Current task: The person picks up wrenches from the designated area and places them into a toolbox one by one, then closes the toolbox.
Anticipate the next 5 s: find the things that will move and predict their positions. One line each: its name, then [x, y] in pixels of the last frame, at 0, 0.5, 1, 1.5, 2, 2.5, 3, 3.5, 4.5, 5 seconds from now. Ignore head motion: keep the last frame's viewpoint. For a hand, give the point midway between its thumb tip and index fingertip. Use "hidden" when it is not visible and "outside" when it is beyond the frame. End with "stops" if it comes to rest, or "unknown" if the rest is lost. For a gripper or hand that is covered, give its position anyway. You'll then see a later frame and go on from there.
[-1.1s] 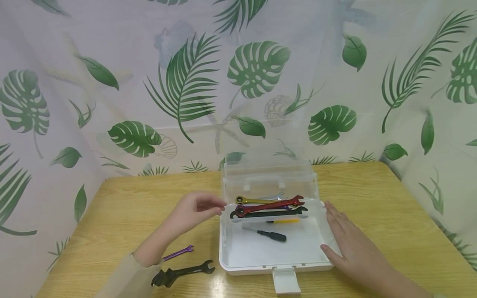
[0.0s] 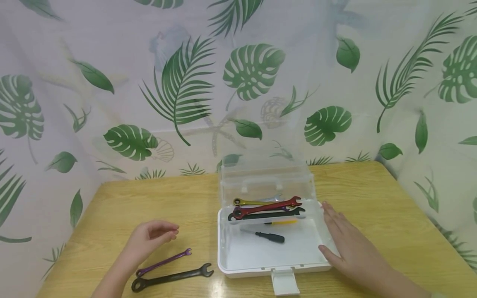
small purple wrench: [164, 262] [164, 262] [164, 262] [169, 258] [168, 257] [168, 257] [168, 257] [169, 255] [174, 241] [178, 228]
left hand: [190, 224] [185, 234] [185, 243] [187, 248] [186, 251] [186, 250] [186, 250] [189, 250] [196, 235] [201, 223]

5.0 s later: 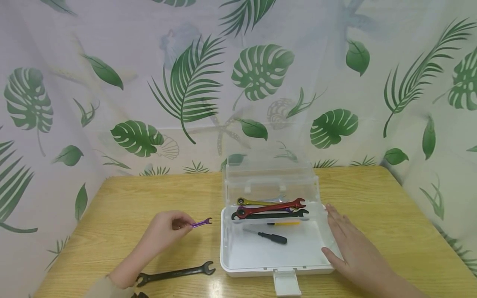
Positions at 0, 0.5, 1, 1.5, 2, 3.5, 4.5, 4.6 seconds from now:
small purple wrench: [191, 225] [205, 214] [220, 208] [238, 203] [250, 198] [278, 210] [272, 209] [272, 209]
left hand: [204, 221] [217, 209] [230, 203] [246, 199] [257, 194] [280, 204] [275, 196] [274, 196]

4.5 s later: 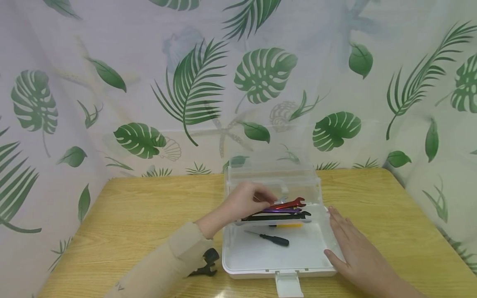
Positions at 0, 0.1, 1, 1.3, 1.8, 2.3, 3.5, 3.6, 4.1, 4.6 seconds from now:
large black wrench: [198, 272] [198, 272] [198, 272] [198, 272] [198, 272] [198, 272] [198, 272] [198, 272] [186, 280] [183, 279]
left hand: [277, 198] [276, 199] [252, 204] [240, 209] [222, 217] [215, 226] [206, 251] [205, 253] [204, 262] [202, 266]

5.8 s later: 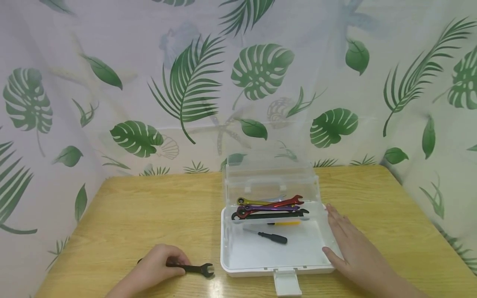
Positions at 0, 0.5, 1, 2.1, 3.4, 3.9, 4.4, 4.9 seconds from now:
large black wrench: [177, 266] [170, 256] [167, 244] [199, 208] [257, 196] [269, 197] [278, 196] [280, 198]
left hand: [200, 260] [196, 251] [192, 239] [218, 205] [265, 193] [276, 193] [284, 193] [285, 195]

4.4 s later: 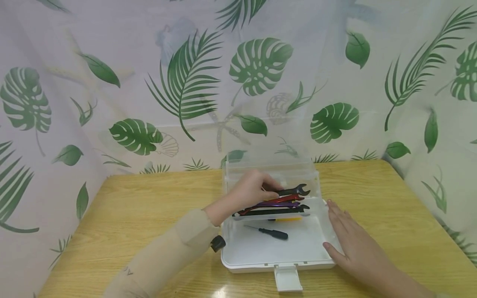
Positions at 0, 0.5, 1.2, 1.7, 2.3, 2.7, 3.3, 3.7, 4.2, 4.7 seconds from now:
large black wrench: [278, 193] [280, 194] [271, 196] [267, 194] stops
left hand: [285, 189] [285, 192] [279, 189] [275, 185] [258, 174] [243, 168] [229, 166] [226, 171] [231, 174] [234, 173]
right hand: [324, 218] [323, 218] [324, 218] [323, 218] [322, 210] [323, 194] [321, 175] [321, 172] [315, 169] [314, 169]

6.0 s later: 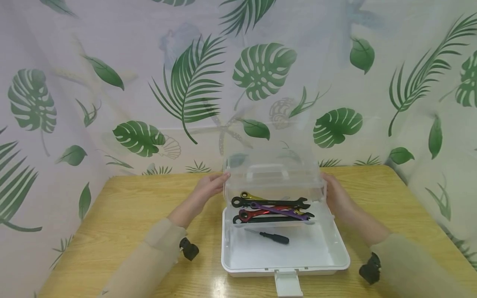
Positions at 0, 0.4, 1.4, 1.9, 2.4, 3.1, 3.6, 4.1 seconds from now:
clear toolbox lid with white handle: [274, 171] [274, 168] [277, 174] [282, 193] [283, 212] [285, 226] [286, 233] [286, 235]
left hand: [237, 173] [234, 172] [234, 179] [236, 189] [237, 201] [240, 221] [240, 233] [240, 235]
right hand: [318, 170] [317, 170] [329, 177] [335, 183] [334, 194] [336, 213] [334, 223] [334, 226]

